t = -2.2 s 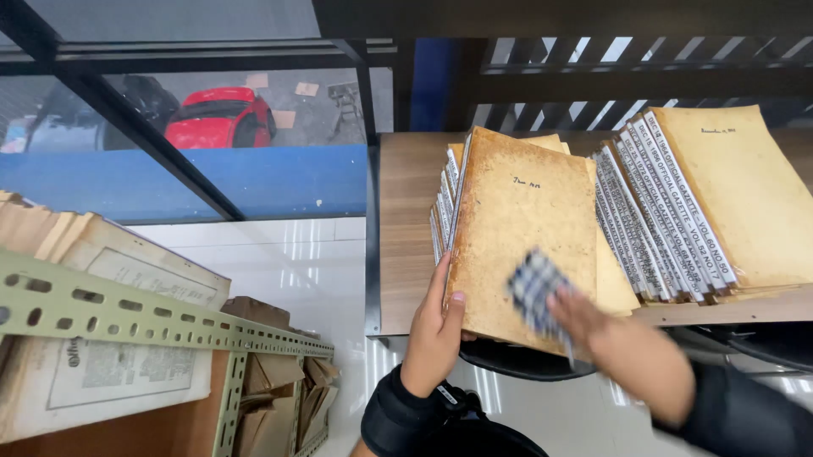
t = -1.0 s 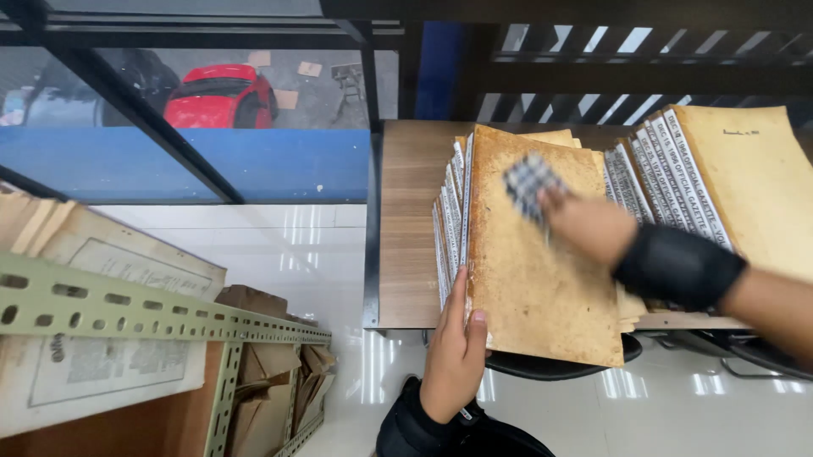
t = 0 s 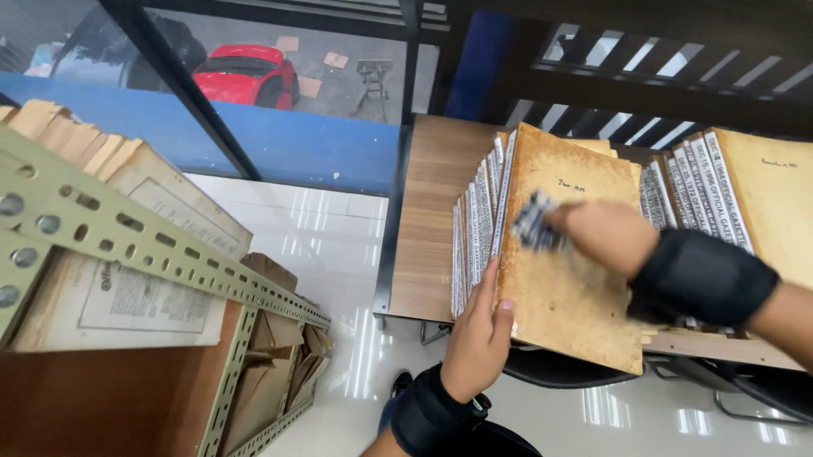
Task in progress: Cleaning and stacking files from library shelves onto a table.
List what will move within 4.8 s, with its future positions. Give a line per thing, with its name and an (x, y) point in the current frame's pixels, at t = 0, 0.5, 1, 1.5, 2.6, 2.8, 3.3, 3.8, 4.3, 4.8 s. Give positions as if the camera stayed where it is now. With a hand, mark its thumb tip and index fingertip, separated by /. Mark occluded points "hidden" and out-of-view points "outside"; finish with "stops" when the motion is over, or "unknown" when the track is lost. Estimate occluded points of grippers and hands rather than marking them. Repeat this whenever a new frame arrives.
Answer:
blue checkered cloth: (539, 222) (532, 280) (526, 123) (586, 291) (664, 288) (627, 345) (581, 147) (574, 329) (552, 190) (544, 187)
thick browned bound file: (572, 250) (573, 241) (580, 256) (571, 249) (586, 264) (612, 273) (569, 255) stops
left hand: (506, 302)/(492, 258) (506, 301)/(493, 258) (509, 300)/(495, 257) (503, 324)/(498, 304) (639, 384)/(641, 344) (555, 341)/(535, 311) (517, 324)/(482, 286) (512, 328)/(487, 276) (512, 330)/(490, 278) (513, 324)/(493, 272)
right hand: (575, 233)/(547, 224) (582, 308)/(540, 270) (543, 154)/(535, 142) (647, 343)/(603, 302) (721, 337)/(702, 293) (683, 379)/(640, 346) (603, 181)/(584, 160) (633, 369)/(574, 330) (573, 217)/(555, 207) (570, 220)/(543, 201)

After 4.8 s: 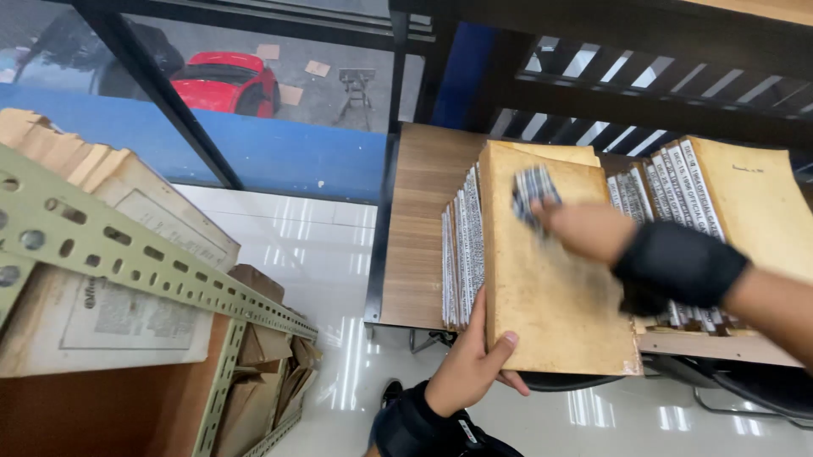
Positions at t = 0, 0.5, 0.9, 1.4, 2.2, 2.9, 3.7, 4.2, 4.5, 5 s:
blue checkered cloth: (535, 196) (536, 319) (718, 320) (635, 289) hidden hidden hidden hidden hidden hidden
thick browned bound file: (559, 260) (548, 260) (563, 275) (523, 442) outside outside outside outside outside hidden
left hand: (513, 331)/(490, 280) (469, 285)/(485, 274) (523, 293)/(512, 273) outside unknown
right hand: (561, 227)/(535, 209) (555, 339)/(517, 305) (691, 359)/(660, 303) (573, 272)/(579, 242) outside outside outside outside outside outside

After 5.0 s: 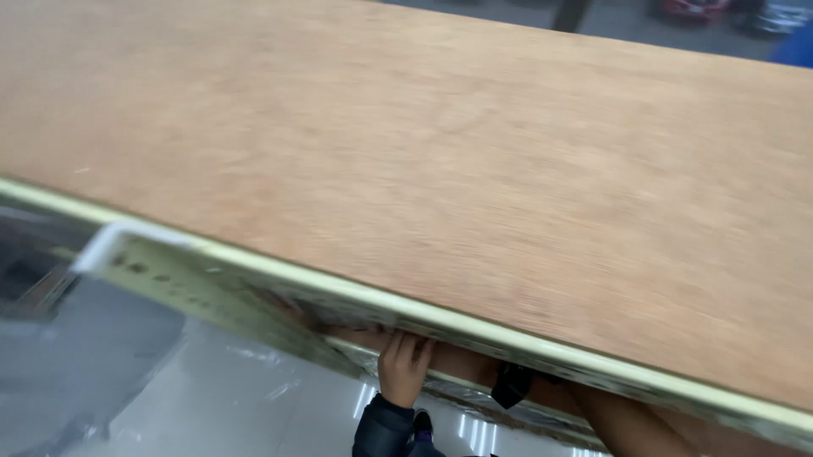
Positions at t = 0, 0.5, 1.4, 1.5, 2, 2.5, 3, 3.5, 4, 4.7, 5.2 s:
left hand: (432, 340)/(424, 334) outside outside outside outside outside outside outside outside outside outside
right hand: (473, 341)/(466, 333) outside outside outside outside outside outside outside outside outside outside

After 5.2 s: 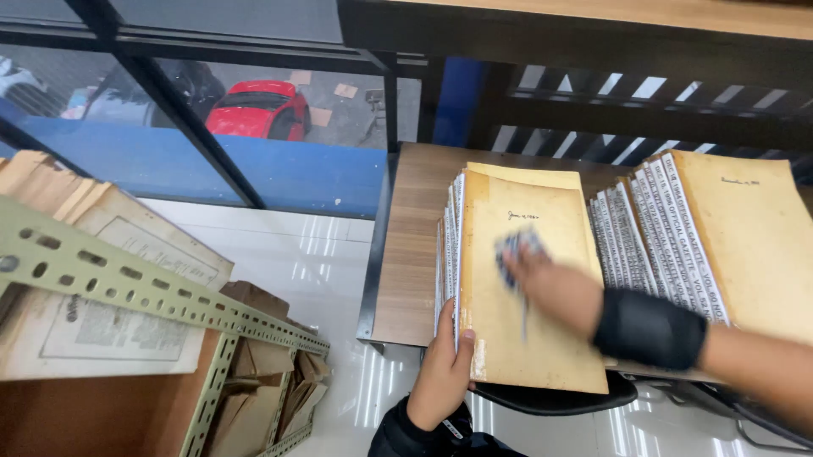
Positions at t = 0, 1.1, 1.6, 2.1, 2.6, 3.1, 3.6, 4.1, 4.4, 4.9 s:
blue checkered cloth: (518, 258) (506, 374) (606, 362) (621, 313) (584, 284) (566, 299) (551, 329) (546, 197) (532, 342) (527, 208)
thin tan file with handwritten date: (530, 282) (535, 280) (532, 206) (567, 279) (535, 275) (515, 284) (514, 282) (518, 282) (520, 276) (524, 291)
left hand: (471, 331)/(457, 299) (470, 325)/(469, 297) (517, 324)/(505, 272) (611, 397)/(619, 359) (472, 294)/(443, 270) (454, 318)/(449, 314) (454, 319)/(449, 313) (461, 321)/(458, 310) (463, 324)/(460, 300) (462, 329)/(458, 303)
right hand: (540, 284)/(509, 253) (544, 412)/(497, 390) (666, 397)/(602, 366) (650, 350)/(617, 305) (614, 325)/(576, 286) (608, 330)/(560, 301) (583, 344)/(542, 322) (568, 220)/(535, 201) (563, 360)/(522, 329) (545, 224)/(518, 211)

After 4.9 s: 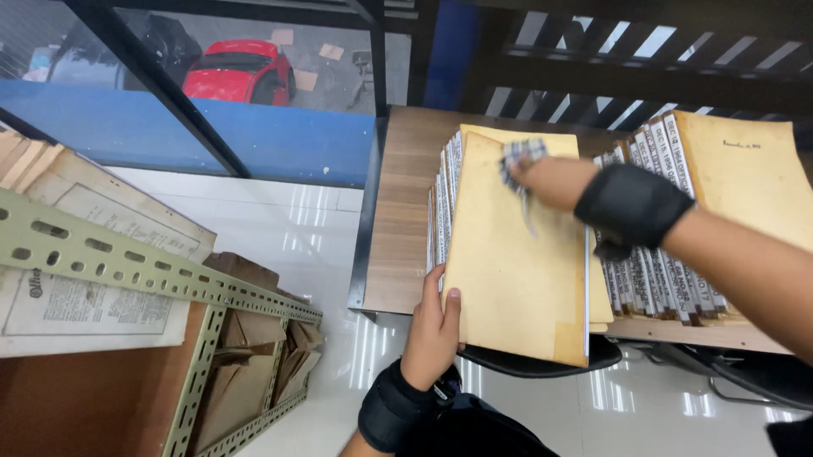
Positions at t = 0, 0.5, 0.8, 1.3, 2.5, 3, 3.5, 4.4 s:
blue checkered cloth: (522, 165) (496, 206) (470, 168) (527, 352) hidden hidden hidden hidden
thin tan file with handwritten date: (518, 249) (516, 250) (520, 251) (526, 242) outside outside outside outside
left hand: (455, 287)/(451, 262) (449, 284)/(453, 262) (451, 284)/(453, 263) (469, 268)/(463, 256) outside outside outside outside
right hand: (540, 181)/(513, 168) (525, 230)/(479, 208) (489, 191)/(460, 175) (586, 390)/(526, 374) outside outside outside outside

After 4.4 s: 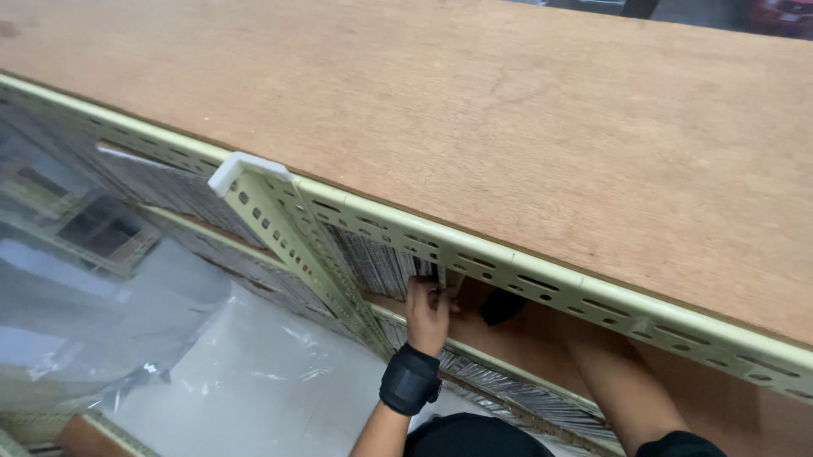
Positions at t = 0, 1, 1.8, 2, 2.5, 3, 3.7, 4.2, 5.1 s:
left hand: (446, 290)/(441, 286) (561, 388)/(551, 381) outside outside outside outside outside outside outside
right hand: (526, 267)/(528, 253) (593, 365)/(591, 355) outside outside outside outside outside outside outside

